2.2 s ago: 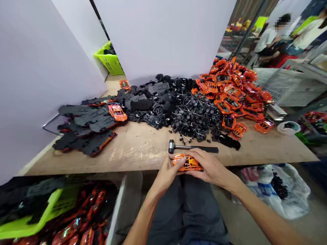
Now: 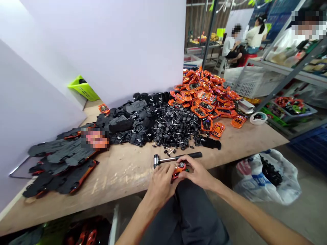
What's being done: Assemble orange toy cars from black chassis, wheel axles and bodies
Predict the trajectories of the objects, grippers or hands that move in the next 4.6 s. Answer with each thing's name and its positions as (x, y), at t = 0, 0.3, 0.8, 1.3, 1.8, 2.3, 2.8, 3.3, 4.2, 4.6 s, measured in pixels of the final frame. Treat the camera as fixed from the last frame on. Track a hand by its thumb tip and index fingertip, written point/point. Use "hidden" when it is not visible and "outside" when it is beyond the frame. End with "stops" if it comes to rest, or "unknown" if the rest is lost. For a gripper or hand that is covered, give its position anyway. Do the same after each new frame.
orange toy car with black underside: (179, 169) (179, 171) (168, 171) (170, 173) (172, 173) (177, 179) (163, 193) (160, 194) (161, 189) (159, 177)
small hammer with black handle: (178, 158) (178, 158) (178, 158) (178, 158) (178, 158) (178, 158) (179, 159) (180, 173) (192, 161) (180, 161)
left hand: (181, 177)/(179, 172) (179, 177)/(178, 174) (170, 174)/(165, 166) (170, 170)/(170, 170) (170, 171)/(172, 170) (183, 192)/(176, 177) (165, 195)/(170, 186) (160, 193)/(167, 184) (162, 190)/(167, 184) (164, 183)/(158, 173)
right hand: (178, 176)/(178, 165) (180, 173)/(180, 168) (179, 170)/(175, 168) (175, 173)/(173, 165) (178, 172)/(177, 168) (176, 172)/(175, 172) (174, 163)/(174, 161) (182, 170)/(167, 166) (190, 165)/(177, 159) (176, 171)/(173, 157)

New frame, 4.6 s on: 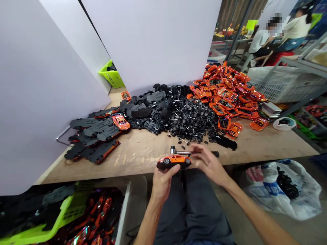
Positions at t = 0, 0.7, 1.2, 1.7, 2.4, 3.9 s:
orange toy car with black underside: (174, 161) (185, 162) (147, 159) (83, 118) (96, 115) (96, 115)
black toy car chassis: hidden hidden hidden (138, 114) (137, 117) (182, 158)
left hand: (178, 167)/(172, 159) (189, 167)/(189, 158) (151, 159)/(149, 154) (97, 114)/(89, 110) (142, 122)/(133, 119) (174, 154)/(173, 153)
right hand: (189, 160)/(187, 147) (195, 163)/(193, 159) (176, 157)/(175, 147) (200, 139)/(199, 135) (176, 141)/(176, 145) (239, 133)/(237, 127)

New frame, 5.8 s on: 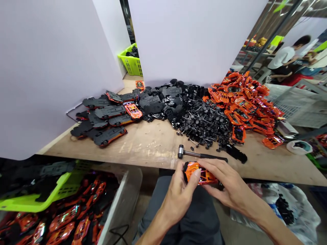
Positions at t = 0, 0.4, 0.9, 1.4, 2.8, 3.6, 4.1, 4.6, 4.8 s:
small hammer with black handle: (202, 155) (202, 155) (202, 155) (202, 155) (202, 155) (202, 155) (203, 159) (208, 161) (205, 166)
black toy car chassis: (199, 177) (195, 177) (178, 167) (189, 164) (188, 160) (189, 178) (177, 177) stops
orange toy car body: (201, 174) (194, 173) (176, 171) (187, 167) (186, 164) (188, 181) (167, 186) stops
right hand: (205, 182)/(197, 163) (202, 185)/(200, 158) (186, 175)/(185, 164) (192, 169)/(191, 163) (198, 166)/(193, 160) (195, 170)/(192, 166) (201, 164)/(195, 157) (206, 169)/(192, 159) (205, 167)/(193, 158)

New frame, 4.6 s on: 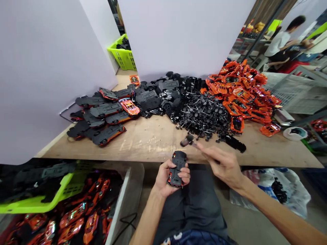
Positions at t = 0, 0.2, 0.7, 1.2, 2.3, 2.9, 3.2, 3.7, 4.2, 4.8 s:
small hammer with black handle: (208, 152) (206, 157) (212, 156) (203, 148) stops
black toy car chassis: (177, 169) (177, 170) (178, 168) (174, 155) (109, 116) (93, 99) stops
orange toy car body: (170, 178) (169, 178) (170, 178) (177, 150) (102, 118) (101, 103) stops
black toy car chassis: hidden hidden hidden hidden (153, 104) (154, 103) (149, 96) (183, 146) (199, 157) (211, 156)
metal axle with black wheels: hidden hidden hidden hidden hidden hidden hidden (220, 134) (190, 156) hidden
left hand: (175, 166)/(184, 163) (175, 165)/(184, 163) (177, 165)/(185, 162) (182, 155)/(177, 148) (117, 112)/(109, 113) (158, 111)/(158, 100) (151, 100)/(148, 91) (183, 141)/(177, 145) (191, 146)/(189, 152) (205, 151)/(198, 149)
right hand: (207, 160)/(193, 152) (206, 158)/(194, 150) (209, 158)/(198, 150) (196, 161)/(197, 148) (205, 148)/(204, 140) (232, 143)/(229, 138) (223, 142)/(220, 139) (222, 143)/(221, 140) (192, 167)/(195, 142) (238, 126)/(245, 121)

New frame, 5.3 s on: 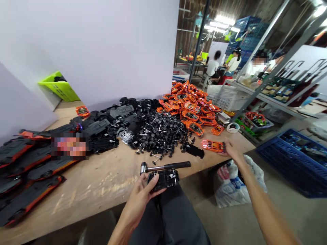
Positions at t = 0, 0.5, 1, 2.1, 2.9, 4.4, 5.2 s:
small hammer with black handle: (166, 167) (166, 167) (166, 167) (166, 167) (166, 167) (166, 164) (169, 159)
black toy car chassis: (163, 180) (159, 185) (153, 191) (148, 201) (114, 197) (113, 188) (147, 177)
orange toy car body: (214, 146) (212, 148) (156, 186) (151, 196) (118, 192) (118, 193) (148, 181)
metal axle with black wheels: (175, 177) (170, 182) hidden hidden hidden hidden hidden
left hand: (159, 175)/(154, 174) (152, 176)/(154, 180) (141, 179)/(148, 177) (131, 186)/(144, 186) (115, 188)/(111, 191) (107, 195)/(95, 198) (148, 185)/(148, 179)
right hand: (225, 135)/(220, 143) (203, 155)/(204, 144) (158, 196)/(153, 177) (158, 199)/(149, 185) (126, 198)/(119, 183) (160, 165)/(159, 164) (151, 180)/(153, 174)

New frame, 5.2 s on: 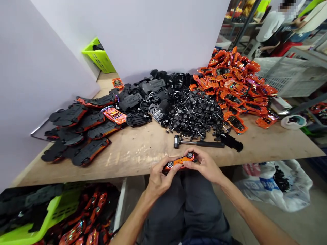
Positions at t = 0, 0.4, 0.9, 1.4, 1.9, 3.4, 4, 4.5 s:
small hammer with black handle: (199, 144) (199, 144) (199, 144) (199, 144) (199, 144) (197, 167) (208, 157) (201, 151)
black toy car chassis: (180, 159) (187, 161) (185, 161) (177, 166) (185, 167) (169, 177) (170, 179) (173, 172)
orange toy car body: (180, 163) (187, 164) (184, 164) (177, 163) (185, 164) (162, 190) (162, 190) (174, 165)
left hand: (179, 166)/(179, 160) (183, 165)/(182, 161) (188, 166)/(184, 159) (178, 162)/(177, 161) (183, 176)/(185, 166) (168, 180)/(176, 173) (170, 178)/(176, 172) (173, 175)/(168, 160)
right hand: (183, 163)/(184, 157) (184, 163)/(185, 155) (187, 170)/(193, 153) (188, 162)/(181, 158) (185, 166)/(182, 162) (198, 165)/(181, 161) (199, 157)/(185, 151) (184, 176)/(185, 159)

